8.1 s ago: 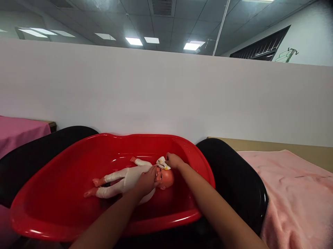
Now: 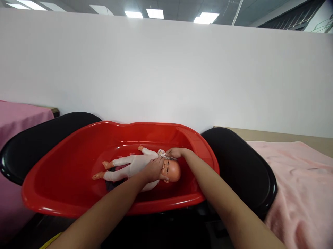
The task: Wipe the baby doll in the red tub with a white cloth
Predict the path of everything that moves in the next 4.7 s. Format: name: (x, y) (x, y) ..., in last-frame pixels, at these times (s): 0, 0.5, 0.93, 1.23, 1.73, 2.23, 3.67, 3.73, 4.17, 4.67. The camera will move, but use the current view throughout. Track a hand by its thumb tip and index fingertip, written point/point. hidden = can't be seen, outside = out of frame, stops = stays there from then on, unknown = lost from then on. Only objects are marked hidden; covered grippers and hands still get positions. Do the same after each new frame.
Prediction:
white cloth: (162, 154) (164, 154) (165, 153) (170, 155) (166, 167) (170, 160) (158, 153) (157, 153) (156, 151) (165, 163)
right hand: (166, 158)/(165, 160) (166, 157)/(167, 157) (168, 157)/(171, 158) (169, 154)/(170, 157) (164, 169)/(165, 171) (167, 157)/(162, 156) (156, 155)/(157, 162) (154, 155)/(156, 163) (153, 156)/(157, 160) (165, 167)/(166, 162)

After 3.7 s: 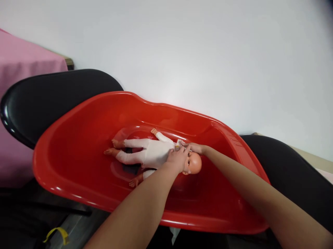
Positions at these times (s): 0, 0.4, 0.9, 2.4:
white cloth: (182, 144) (182, 142) (197, 161) hidden
right hand: (178, 145)/(177, 154) (178, 147)/(180, 151) (201, 168)/(194, 159) unknown

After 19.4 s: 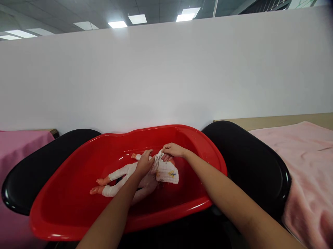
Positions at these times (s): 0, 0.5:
right hand: (161, 154)/(163, 155) (164, 168)/(158, 156)

